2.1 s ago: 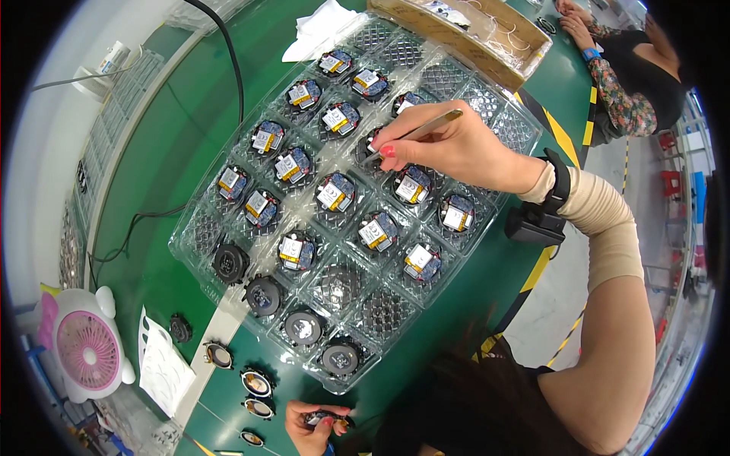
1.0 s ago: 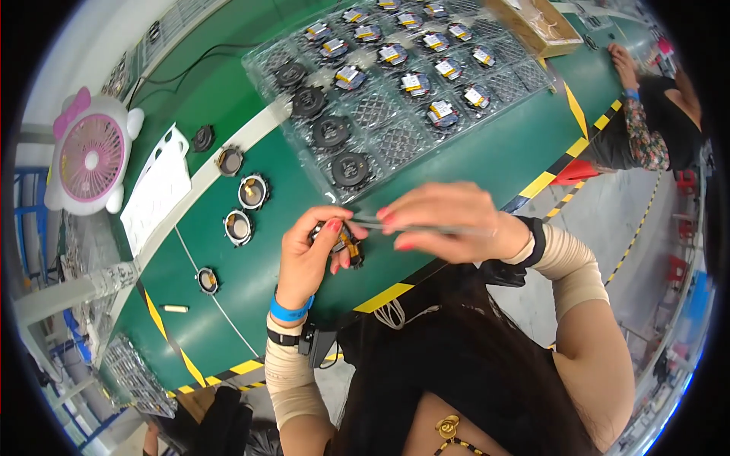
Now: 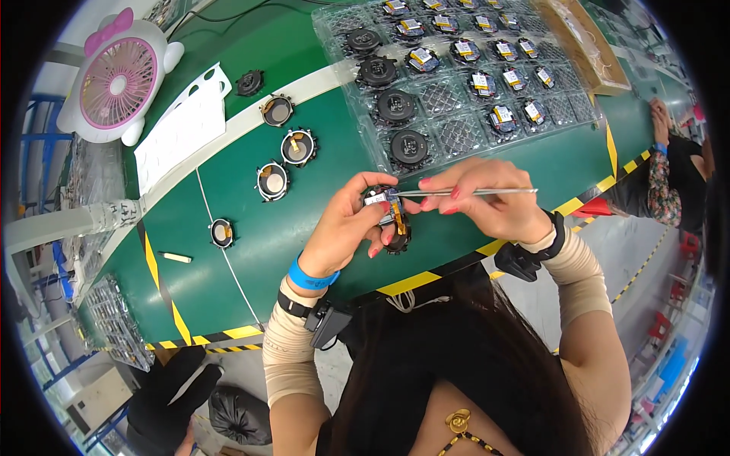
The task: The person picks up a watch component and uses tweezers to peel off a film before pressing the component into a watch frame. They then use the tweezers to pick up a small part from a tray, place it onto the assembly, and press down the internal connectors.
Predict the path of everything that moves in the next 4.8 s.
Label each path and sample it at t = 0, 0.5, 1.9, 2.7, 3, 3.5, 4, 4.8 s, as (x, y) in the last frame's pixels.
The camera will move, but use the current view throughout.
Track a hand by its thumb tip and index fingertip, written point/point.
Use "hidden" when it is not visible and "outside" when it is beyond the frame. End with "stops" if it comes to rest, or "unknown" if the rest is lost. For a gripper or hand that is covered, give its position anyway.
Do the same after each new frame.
metal tweezers: (464, 193) (445, 180) (449, 171) (537, 174) (547, 175) (548, 175) (547, 186) (390, 188)
black watch assembly with circuit module and frame: (388, 215) (387, 212) (380, 211) (506, 209) (509, 210) (519, 209) (543, 224) (381, 212)
left hand: (383, 203)/(398, 182) (385, 197)/(400, 178) (370, 189)/(392, 181) (504, 172)/(502, 176) (504, 170)/(502, 172) (517, 175)/(515, 177) (541, 185)/(539, 193) (364, 190)/(374, 183)
right hand: (447, 202)/(451, 200) (430, 191)/(432, 186) (438, 167)/(412, 157) (543, 190)/(533, 167) (555, 194)/(548, 178) (556, 197)/(551, 185) (554, 205)/(550, 190) (392, 193)/(389, 176)

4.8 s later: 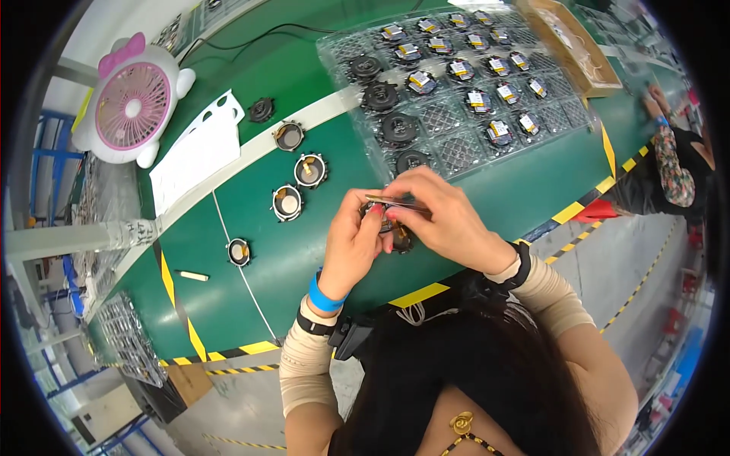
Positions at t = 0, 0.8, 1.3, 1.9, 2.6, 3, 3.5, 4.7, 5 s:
metal tweezers: (397, 203) (447, 203) (452, 174) (459, 188) (462, 151) (403, 212) (409, 212) (433, 99) (434, 101)
black watch assembly with circuit module and frame: (390, 225) (391, 230) (397, 233) (398, 233) (395, 238) (346, 212) (350, 207) (384, 100) (384, 102)
left hand: (375, 206)/(383, 200) (382, 216)/(390, 205) (393, 221)/(402, 211) (394, 222)/(403, 212) (383, 219)/(400, 209) (324, 213)/(326, 161) (321, 229)/(317, 157) (382, 149)/(335, 62) (376, 146)/(342, 73)
right hand: (399, 207)/(395, 193) (431, 199)/(425, 194) (429, 173)/(423, 181) (432, 188)/(426, 191) (440, 136)/(425, 135) (384, 243)/(365, 190) (399, 225)/(365, 180) (430, 110)/(373, 57) (418, 121)/(374, 69)

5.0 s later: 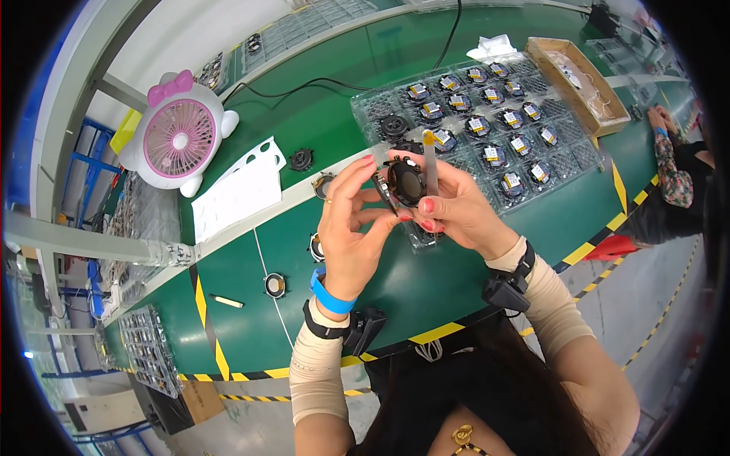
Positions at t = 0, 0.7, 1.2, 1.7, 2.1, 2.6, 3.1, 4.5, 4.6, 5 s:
metal tweezers: (432, 182) (588, 289) (642, 344) (620, 425) (618, 437) (626, 422) (552, 259) (440, 196) (443, 196) (454, 200)
black watch assembly with circuit module and frame: (400, 184) (462, 167) hidden hidden hidden hidden (515, 272) (403, 193) (403, 193) (412, 193)
left hand: (395, 212)/(373, 164) (463, 187)/(452, 141) (630, 375)/(648, 349) (602, 442)/(624, 443) (592, 442)/(617, 449) (607, 440)/(626, 445) (495, 277)/(515, 255) (392, 211)/(386, 171) (393, 210)/(388, 169) (402, 211)/(399, 170)
right hand: (419, 199)/(394, 157) (492, 192)/(462, 141) (626, 379)/(636, 347) (614, 445)/(609, 432) (611, 454)/(604, 445) (608, 446)/(613, 430) (541, 282)/(530, 251) (428, 194)/(405, 173) (429, 193)/(405, 173) (440, 190)/(414, 174)

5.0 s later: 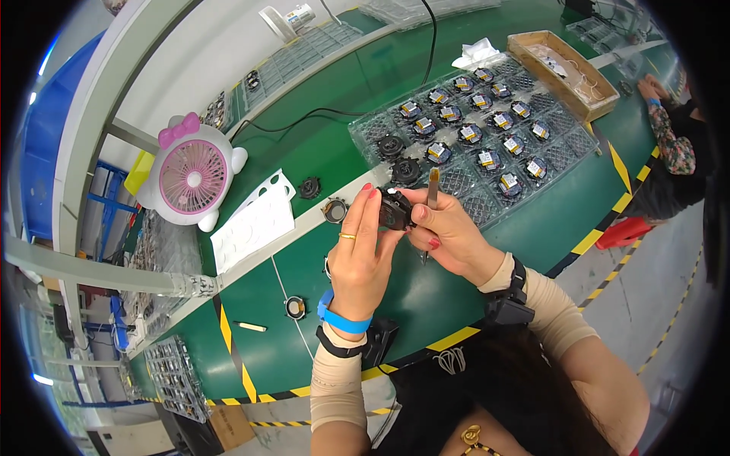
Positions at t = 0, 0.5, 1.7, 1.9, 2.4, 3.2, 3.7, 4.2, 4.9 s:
metal tweezers: (431, 211) (442, 221) (437, 210) (439, 214) (441, 213) (442, 215) (467, 211) (453, 249) (463, 254)
black watch assembly with circuit module and frame: (394, 210) (400, 218) (402, 213) (403, 215) (403, 213) (403, 213) (419, 243) (435, 298) (435, 306)
left hand: (390, 226)/(377, 192) (402, 238)/(382, 199) (394, 229)/(383, 195) (397, 230)/(386, 196) unknown
right hand: (415, 204)/(394, 193) (426, 212)/(404, 201) (425, 210)/(402, 195) (426, 210)/(403, 197) (425, 206)/(408, 196) (425, 211)/(405, 198) (434, 225)/(417, 208) (434, 289)/(432, 279) (435, 303)/(432, 284)

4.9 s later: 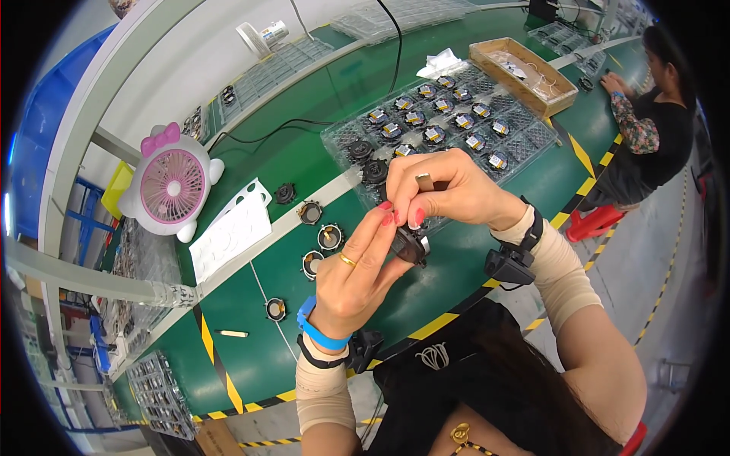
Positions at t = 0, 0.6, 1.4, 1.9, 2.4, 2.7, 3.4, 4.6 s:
metal tweezers: (424, 186) (424, 188) (417, 204) (438, 169) (425, 173) (427, 178) (415, 172) (433, 203)
black watch assembly with circuit module and frame: (408, 242) (384, 221) (375, 210) (393, 209) (405, 228) (411, 233) (410, 227) (386, 211)
left hand: (406, 258)/(391, 217) (388, 237)/(363, 204) (370, 224)/(352, 191) (387, 229)/(370, 190) (407, 243)/(368, 191) (412, 248)/(381, 201) (411, 246)/(382, 208) (377, 229)/(365, 193)
right hand: (407, 229)/(403, 219) (405, 222)/(375, 193) (391, 214)/(369, 191) (403, 186)/(387, 181) (402, 210)/(396, 203) (403, 219)/(401, 211) (417, 209)/(399, 196) (404, 212)/(385, 192)

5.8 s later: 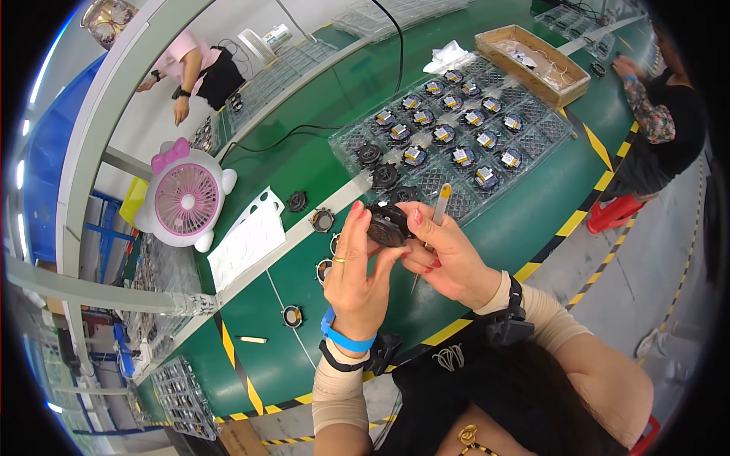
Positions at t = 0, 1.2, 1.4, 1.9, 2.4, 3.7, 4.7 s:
metal tweezers: (432, 231) (415, 199) (418, 197) (422, 193) (350, 248) (322, 211) (323, 204)
black watch assembly with circuit module and frame: (388, 225) (378, 196) (379, 195) (380, 198) (280, 285) (266, 222) (267, 222)
left hand: (392, 244)/(367, 211) (380, 214)/(360, 181) (385, 212)/(361, 180) (386, 215)/(362, 185) (302, 276)/(233, 286) (287, 239)/(230, 222) (281, 238)/(227, 215)
right hand: (416, 212)/(391, 210) (399, 184)/(375, 186) (400, 184)/(377, 185) (401, 191)/(379, 189) (302, 301)/(262, 255) (284, 184)/(253, 205) (286, 190)/(255, 203)

